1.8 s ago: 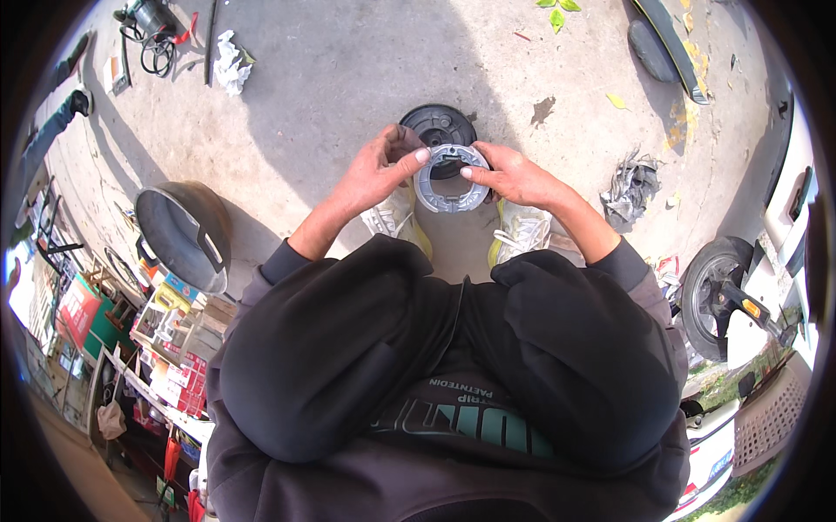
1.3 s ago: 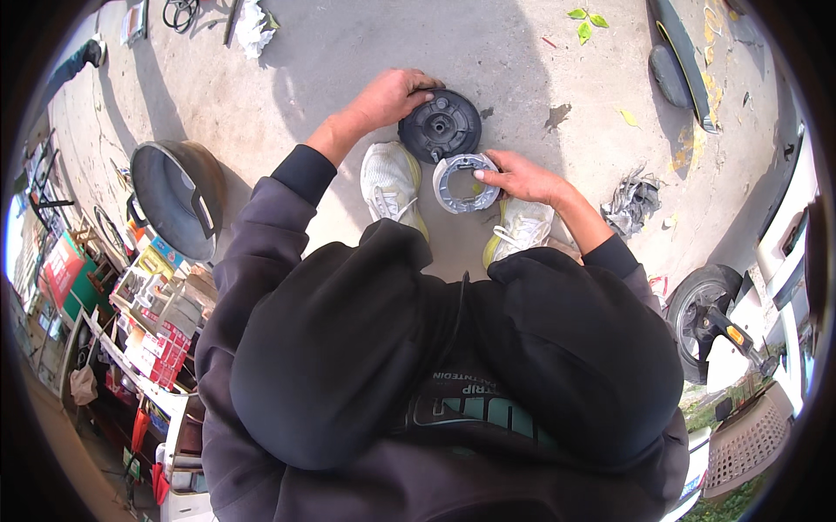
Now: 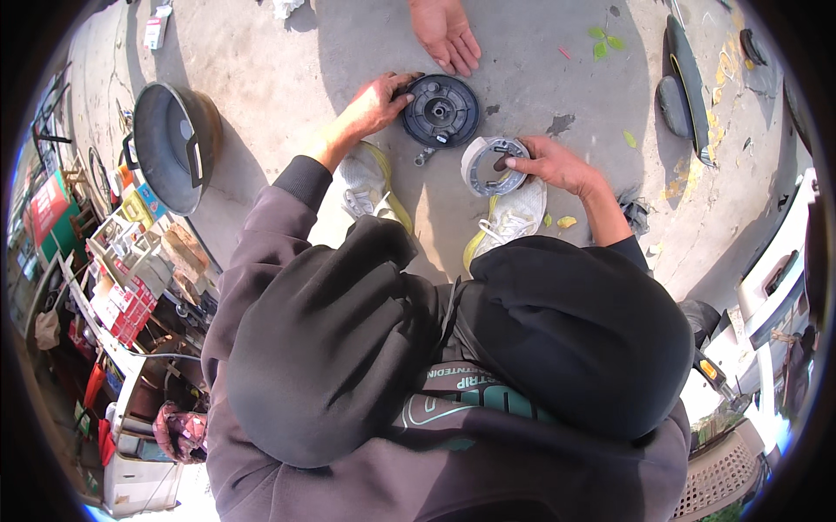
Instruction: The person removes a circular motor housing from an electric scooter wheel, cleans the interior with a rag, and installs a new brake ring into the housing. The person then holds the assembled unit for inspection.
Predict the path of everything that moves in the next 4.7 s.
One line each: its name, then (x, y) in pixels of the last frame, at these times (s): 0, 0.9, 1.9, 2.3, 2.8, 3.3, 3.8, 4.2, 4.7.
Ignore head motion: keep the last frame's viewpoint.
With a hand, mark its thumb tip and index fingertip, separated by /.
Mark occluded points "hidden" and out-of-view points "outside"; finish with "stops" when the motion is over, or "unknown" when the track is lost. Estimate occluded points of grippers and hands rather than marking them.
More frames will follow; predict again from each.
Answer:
silver brake shoe ring: (495, 166) (498, 121) (510, 110) (510, 112) (511, 124) (457, 145) (458, 139) (459, 125) (449, 119)
black round brake housing plate: (439, 111) (440, 107) (441, 107) (441, 110) (448, 106) (445, 93) stops
left hand: (410, 100)/(418, 72) (405, 126)/(415, 95) (402, 108)/(412, 100) (395, 109)/(408, 103) (404, 117)/(414, 103) (441, 129)/(449, 128) (446, 131)/(448, 126) (460, 127)/(454, 127) (452, 125)/(444, 127)
right hand: (504, 161)/(500, 161) (510, 120)/(505, 124) (518, 111)/(519, 117) (521, 113)/(520, 119) (522, 120)/(519, 129) (474, 136)/(478, 137) (478, 132)/(493, 134) (471, 121)/(488, 123) (463, 116)/(481, 109)

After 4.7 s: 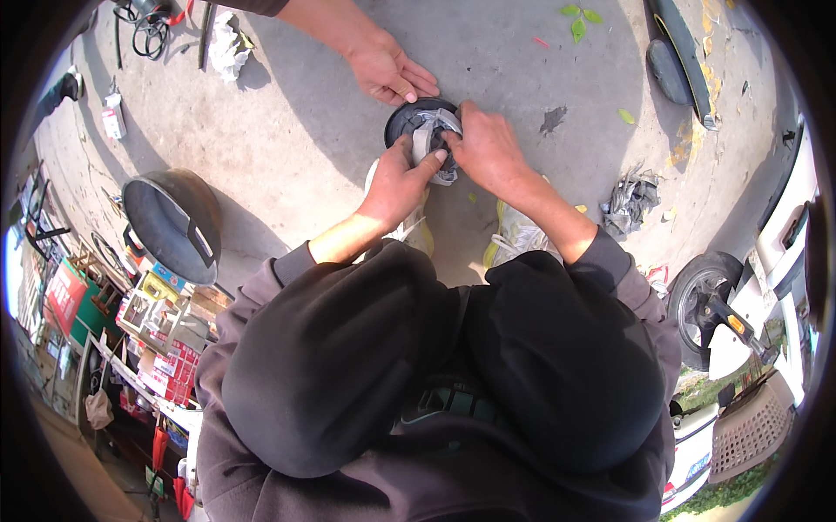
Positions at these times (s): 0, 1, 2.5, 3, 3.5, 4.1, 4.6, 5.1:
silver brake shoe ring: (435, 142) (428, 140) (421, 126) (425, 131) (425, 125) (422, 139) stops
left hand: (440, 152)/(432, 150) (415, 168)/(417, 149) (421, 175)/(432, 156) (412, 173)/(408, 167) (416, 171)/(416, 172) (405, 181)/(399, 172) (413, 189)/(409, 169) (416, 179)/(409, 159)
right hand: (449, 136)/(466, 122) (439, 133)/(462, 115) (445, 136)/(428, 94) (443, 145)/(429, 101) (451, 134)/(455, 114) (439, 144)/(447, 118) (437, 145)/(449, 115) (434, 133)/(447, 106)

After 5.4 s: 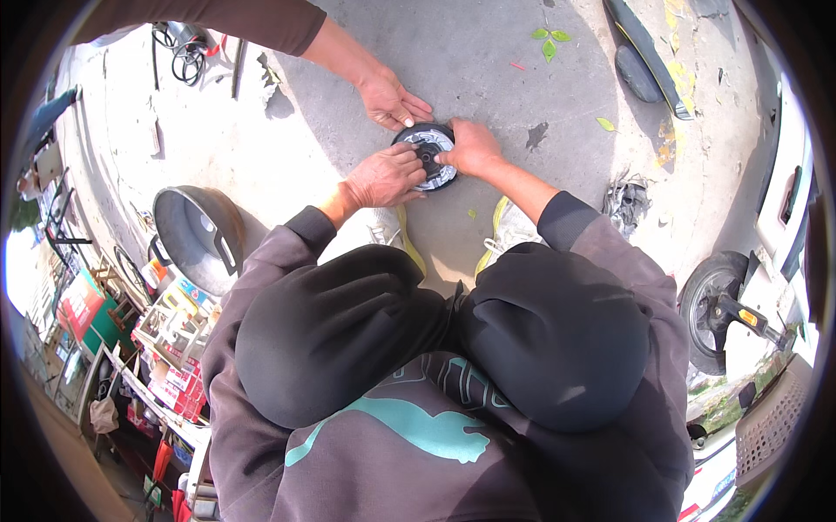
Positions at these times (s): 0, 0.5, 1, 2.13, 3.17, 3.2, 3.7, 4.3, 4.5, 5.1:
silver brake shoe ring: (426, 157) (440, 133) (451, 134) (449, 97) (449, 97) (449, 97) (458, 98) (444, 87) (413, 72) (393, 10)
black round brake housing plate: (426, 155) (440, 132) (452, 134) (448, 98) (448, 98) (448, 98) (460, 100) (453, 95) (434, 91) outside
small hammer: (238, 68) (238, 68) (238, 68) (238, 68) (495, 122) (502, 131) (499, 126) (552, 142) (555, 151) (638, 343)
left hand: (419, 195)/(417, 176) (429, 172)/(431, 150) (451, 158)/(452, 98) (289, 65)/(281, 52) (474, 191)/(467, 156) (465, 183)/(457, 144) (457, 130)/(448, 54) (452, 122)/(438, 55) (392, 104)/(430, 52) unknown
right hand: (437, 157)/(450, 132) (452, 126)/(470, 107) (577, 254)/(597, 250) (572, 263)/(573, 270) (493, 146)/(500, 152) (509, 154)/(517, 161) (515, 145)/(523, 138) (554, 164)/(563, 158) (566, 152)/(580, 140) unknown

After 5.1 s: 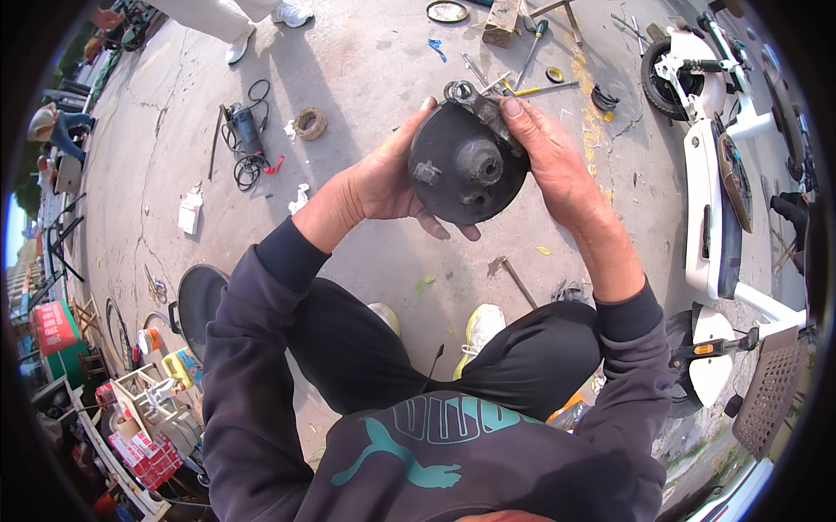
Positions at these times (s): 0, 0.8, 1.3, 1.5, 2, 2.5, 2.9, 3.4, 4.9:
silver brake shoe ring: (420, 188) (423, 93) (453, 110) (452, 111) (416, 94) hidden hidden hidden hidden
black round brake housing plate: (468, 162) (455, 100) (457, 109) (457, 110) (449, 99) (318, 83) (316, 73) (354, 77) (323, 33)
left hand: (423, 97)/(492, 158) (458, 158)/(374, 49) (487, 194)/(378, 57) (487, 193)/(375, 61) (447, 174)/(377, 45) (241, 104)/(347, 32) (237, 118)/(334, 37) (280, 115)/(338, 62) (274, 40)/(325, 7)
right hand: (507, 100)/(474, 109) (521, 71)/(446, 62) (540, 88)/(463, 67) (539, 88)/(463, 66) (560, 83)/(441, 72) (385, 122)/(444, 56) (291, 188)/(388, 79) (350, 152)/(399, 97) (455, 203)/(464, 180)

